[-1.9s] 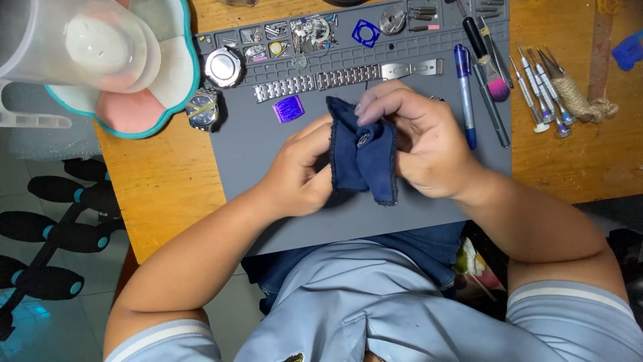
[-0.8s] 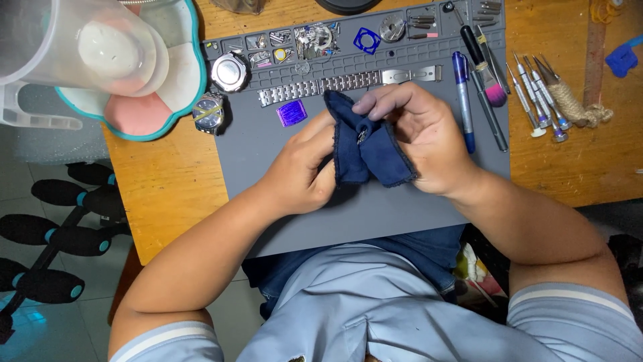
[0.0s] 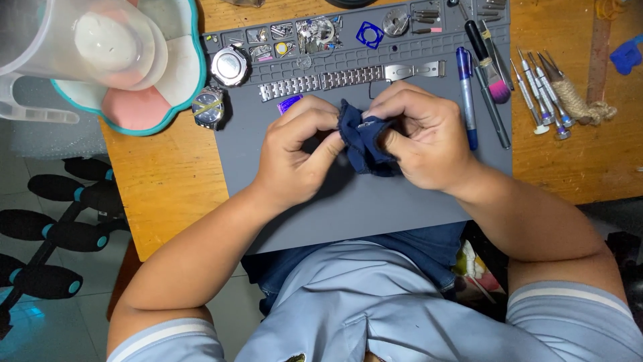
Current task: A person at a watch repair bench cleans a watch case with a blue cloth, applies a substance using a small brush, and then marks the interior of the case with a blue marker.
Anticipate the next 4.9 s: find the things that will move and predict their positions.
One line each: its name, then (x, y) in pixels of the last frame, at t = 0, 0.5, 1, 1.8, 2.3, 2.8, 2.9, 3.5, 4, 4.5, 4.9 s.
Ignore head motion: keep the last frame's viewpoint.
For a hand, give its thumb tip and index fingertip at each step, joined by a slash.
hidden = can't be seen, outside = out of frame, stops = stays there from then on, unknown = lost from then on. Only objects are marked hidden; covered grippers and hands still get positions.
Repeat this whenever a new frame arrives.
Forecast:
dark blue cloth: (367, 141) (372, 137) (375, 166) (367, 141) (356, 144) (376, 137) (375, 138) (377, 145) (375, 130) (374, 142) (366, 133)
silver watch case: (368, 126) (373, 117) (377, 145) (355, 120) (353, 120) (359, 120) (361, 120) (368, 120) (379, 108) (367, 125) (364, 119)
left hand: (349, 128)/(346, 129) (354, 138)/(355, 128) (361, 164)/(354, 155) (349, 134)/(342, 139) (343, 129)/(342, 122) (359, 141)/(351, 129) (357, 137)/(350, 126) (361, 144)/(356, 132) (339, 127)/(343, 128) (338, 118)/(345, 140) (329, 113)/(334, 114)
right hand: (365, 123)/(369, 119) (367, 120)/(377, 112) (361, 154)/(369, 143) (356, 139)/(364, 114) (359, 147)/(355, 128) (371, 141)/(361, 114) (366, 142)/(356, 106) (378, 139)/(360, 119) (369, 130)/(367, 100) (366, 127)/(355, 104) (367, 126)/(368, 95)

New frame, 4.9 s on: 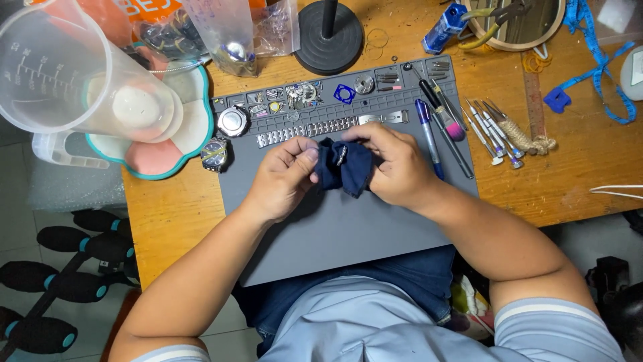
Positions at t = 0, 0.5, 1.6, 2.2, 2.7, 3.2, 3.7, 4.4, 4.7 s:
dark blue cloth: (345, 166) (351, 172) (364, 165) (345, 147) (344, 148) (352, 160) (344, 156) (348, 148) (347, 165)
silver watch case: (342, 155) (338, 162) hidden (319, 150) (321, 159) (332, 168) (338, 170) hidden hidden
left hand: (315, 152)/(319, 153) (335, 180)/(328, 159) (327, 180)/(332, 173) (316, 168)/(323, 158) (324, 175)/(323, 164) (339, 182)/(331, 170) (304, 147)/(328, 141) (324, 204)/(344, 196) (339, 192)/(323, 162)
right hand: (343, 159)/(341, 135) (339, 157)/(341, 147) (351, 148)/(356, 132) (347, 164)/(358, 144) (344, 154)/(345, 150) (342, 161)/(352, 152) (358, 150)/(361, 160) (374, 139)/(370, 145) (351, 158)/(352, 151)

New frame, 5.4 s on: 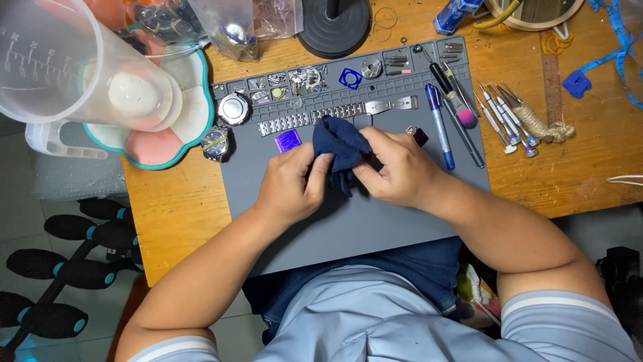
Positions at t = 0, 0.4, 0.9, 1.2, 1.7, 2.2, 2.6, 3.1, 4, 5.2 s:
left hand: (322, 155)/(321, 166) (334, 159)/(335, 165) (321, 155)/(327, 168) (325, 156)/(321, 163) (324, 151)/(315, 160) (327, 152)/(315, 164) (327, 149)/(327, 157) (329, 146)/(333, 145) (340, 158)/(327, 164) (353, 178)/(322, 181)
right hand: (363, 156)/(359, 157) (365, 148)/(357, 154) (362, 149)/(352, 152) (357, 143)/(360, 165) (349, 161)/(348, 164) (348, 151)/(360, 155) (344, 169)/(347, 157) (352, 139)/(359, 145) (352, 141)/(360, 150) (360, 150)/(361, 158)

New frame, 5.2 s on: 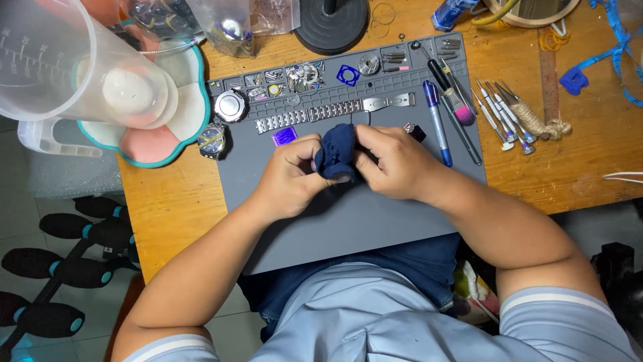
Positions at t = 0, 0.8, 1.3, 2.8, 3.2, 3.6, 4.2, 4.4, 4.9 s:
dark blue cloth: (337, 152) (341, 160) (341, 161) (343, 155) (351, 160) (347, 169) (349, 142) stops
left hand: (352, 176)/(320, 178) (344, 183)/(333, 181) (344, 183)/(334, 184) (348, 171)/(330, 183) (352, 178)/(335, 187) (349, 187)/(332, 183) (345, 172)/(337, 172) (343, 175)/(334, 180) (346, 177)/(330, 181)
right hand: (359, 148)/(359, 155) (355, 150)/(360, 157) (360, 156)/(373, 166) (362, 149)/(377, 165) (358, 148)/(373, 159) (348, 157)/(345, 170) (350, 142)/(345, 149) (347, 157)/(350, 156) (347, 152)/(348, 159)

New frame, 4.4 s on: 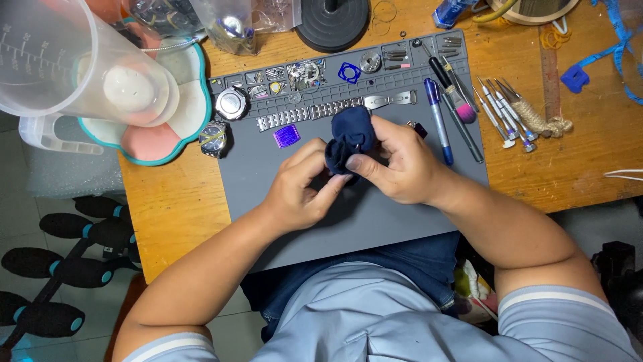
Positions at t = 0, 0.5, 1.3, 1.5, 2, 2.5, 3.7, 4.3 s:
dark blue cloth: (350, 138) (348, 140) (347, 147) (343, 146) (340, 147) (341, 143) (329, 144) (335, 147)
left hand: (345, 172)/(335, 177) (347, 174)/(331, 178) (333, 152)/(343, 161) (329, 150)/(343, 155) (328, 149)/(337, 157) (332, 148)/(334, 162) (320, 138)/(320, 140) (325, 141)/(322, 146)
right hand: (348, 153)/(351, 153) (348, 149)/(349, 156) (344, 156)/(339, 131) (339, 160)/(338, 134) (333, 160)/(337, 138) (340, 147)/(338, 133) (351, 152)/(340, 155) (350, 152)/(348, 150)

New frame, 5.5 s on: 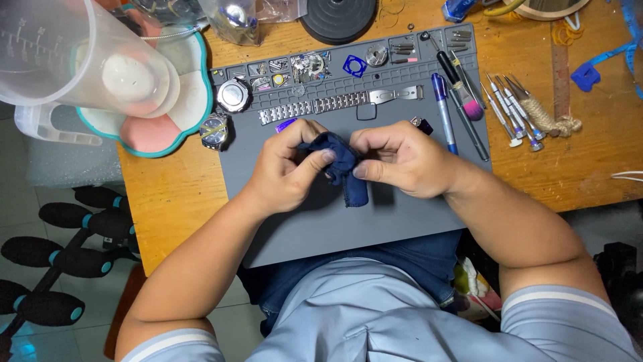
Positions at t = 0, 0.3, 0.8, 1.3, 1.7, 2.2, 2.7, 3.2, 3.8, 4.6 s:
dark blue cloth: (340, 164) (338, 161) (342, 134) (335, 129) (334, 130) (335, 129) (337, 133) (340, 135) (336, 139) (339, 155)
left hand: (332, 149)/(319, 157) (331, 152)/(317, 156) (337, 156)/(334, 144) (336, 140)/(337, 135) (335, 144)/(337, 142) (336, 142)/(335, 140) (338, 146)/(337, 142) (341, 154)/(340, 150) (334, 145)/(338, 144) (328, 147)/(342, 155)
right hand: (355, 168)/(357, 171) (348, 163)/(342, 166) (365, 127)/(371, 145) (342, 150)/(333, 126) (347, 148)/(336, 131) (349, 145)/(336, 131) (353, 149)/(341, 137) (349, 155)/(343, 158) (360, 138)/(348, 142) (348, 148)/(344, 134)

